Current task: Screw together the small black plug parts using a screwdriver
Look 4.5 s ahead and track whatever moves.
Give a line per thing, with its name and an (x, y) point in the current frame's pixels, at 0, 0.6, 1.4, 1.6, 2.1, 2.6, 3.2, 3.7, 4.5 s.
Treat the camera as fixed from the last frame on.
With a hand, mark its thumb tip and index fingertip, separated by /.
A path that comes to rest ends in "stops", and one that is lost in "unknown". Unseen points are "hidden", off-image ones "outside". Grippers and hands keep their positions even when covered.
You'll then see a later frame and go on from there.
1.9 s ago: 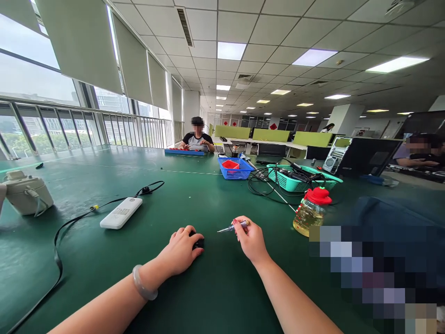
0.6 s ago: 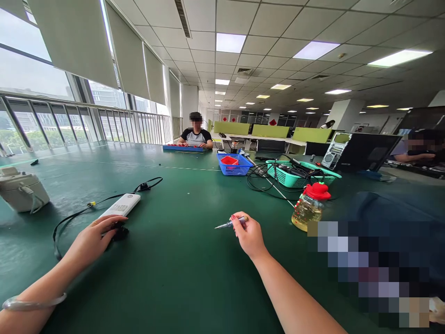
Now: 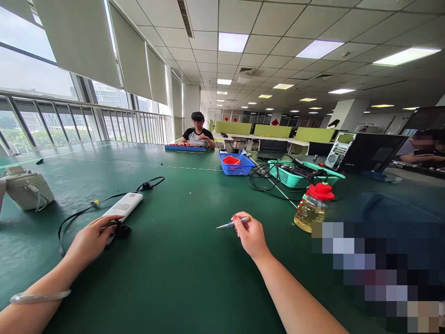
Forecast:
black plug housing: (113, 227) (112, 230) (108, 234) (107, 234) (105, 237) (121, 227) (123, 227) (124, 228) (121, 231)
left hand: (113, 223)/(119, 217) (112, 225)/(121, 218) (119, 231)/(129, 225) (124, 233)/(129, 223) (110, 235)/(106, 226) (116, 229)/(123, 216) (120, 232)/(128, 218) (119, 233)/(129, 220) (122, 232)/(126, 222)

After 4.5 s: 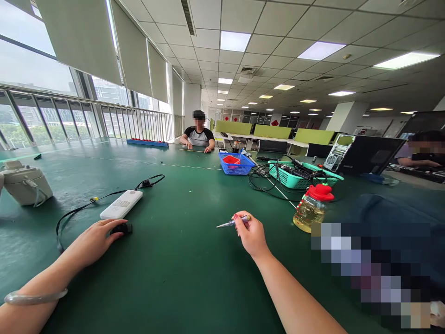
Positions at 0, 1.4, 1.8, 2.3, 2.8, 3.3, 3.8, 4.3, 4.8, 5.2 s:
small screwdriver: (233, 223) (233, 227) (230, 230) (223, 234) (211, 256) (215, 253) (220, 250) (219, 251) (217, 252) (211, 254)
black plug housing: (121, 228) (212, 228) stops
small black plug insert: (128, 229) (216, 230) hidden hidden hidden hidden (215, 230) (216, 230) (215, 229) hidden
left hand: (122, 229)/(126, 220) (212, 231)/(216, 218) (213, 232)/(216, 219) (212, 232)/(215, 223) (209, 232)/(215, 223) stops
right hand: (235, 215)/(233, 222) (231, 224)/(228, 229) (229, 226)/(226, 231) (222, 233)/(217, 236) (209, 254)/(209, 256) (213, 255)/(213, 255) (216, 247)/(216, 250) (215, 249)/(214, 252) (214, 250)/(214, 253) (207, 260)/(210, 258)

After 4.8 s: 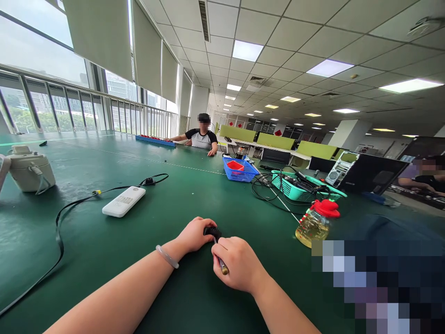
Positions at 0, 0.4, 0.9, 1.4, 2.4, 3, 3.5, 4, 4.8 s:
small screwdriver: (220, 259) (214, 260) (213, 258) (211, 259) (211, 261) (222, 251) (221, 251) (220, 251) (221, 247)
right hand: (217, 257)/(217, 260) (208, 267)/(212, 264) (206, 265)/(211, 261) (206, 264)/(209, 261) (207, 264)/(210, 264) (218, 246)/(218, 252) (218, 246)/(217, 253) (217, 246)/(216, 253) (218, 242)/(217, 248)

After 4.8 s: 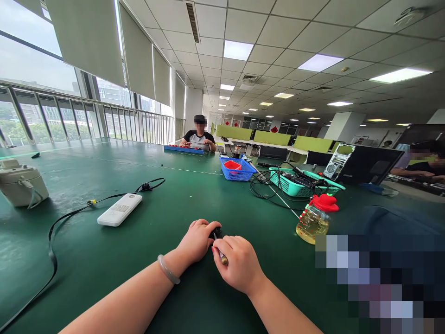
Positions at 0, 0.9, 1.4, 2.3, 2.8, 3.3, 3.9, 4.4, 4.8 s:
small screwdriver: (220, 251) (225, 248) (241, 233) (236, 236) (226, 246) (226, 246) (232, 235) (244, 226) (240, 227)
small black plug insert: (218, 232) (221, 227) (227, 224) stops
left hand: (211, 240)/(221, 227) (212, 238)/(221, 220) (212, 241)/(218, 225) (210, 246)/(215, 231) (211, 245)/(216, 231) (211, 244)/(216, 232) (210, 240)/(217, 230) (195, 231)/(207, 218) (208, 230)/(209, 223)
right hand: (217, 246)/(216, 252) (222, 241)/(220, 247) (240, 225)/(239, 236) (232, 228)/(235, 241) (222, 242)/(221, 251) (222, 242)/(220, 250) (229, 230)/(228, 239) (241, 222)/(240, 227) (236, 225)/(235, 230)

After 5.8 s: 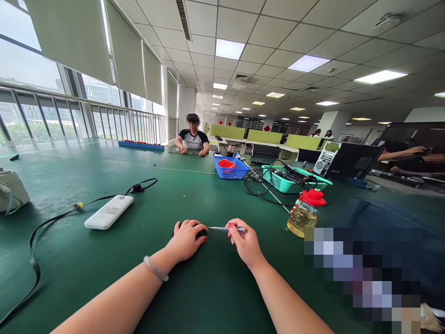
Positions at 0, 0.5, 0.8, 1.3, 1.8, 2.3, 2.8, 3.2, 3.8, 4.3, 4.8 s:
black plug housing: hidden hidden hidden hidden (84, 242) (84, 243) (73, 243) (80, 244) (91, 248) stops
small black plug insert: (202, 233) (203, 238) (174, 248) (103, 241) (91, 250) (91, 250) (91, 250) (91, 250) hidden hidden hidden
left hand: (205, 237)/(208, 232) (203, 241)/(205, 240) (175, 248)/(178, 249) (105, 239)/(113, 236) (90, 236)/(99, 228) (100, 240)/(102, 233) (88, 235)/(89, 225) (87, 242)/(98, 233) (88, 245)/(101, 237) (90, 246)/(99, 244) (92, 245)/(100, 245)

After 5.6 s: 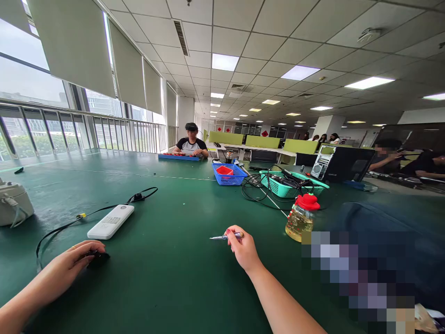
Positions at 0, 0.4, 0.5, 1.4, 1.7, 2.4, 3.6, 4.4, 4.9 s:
black plug housing: (95, 259) (96, 258) (96, 259) hidden hidden (100, 254) (96, 255) (152, 255) (205, 243)

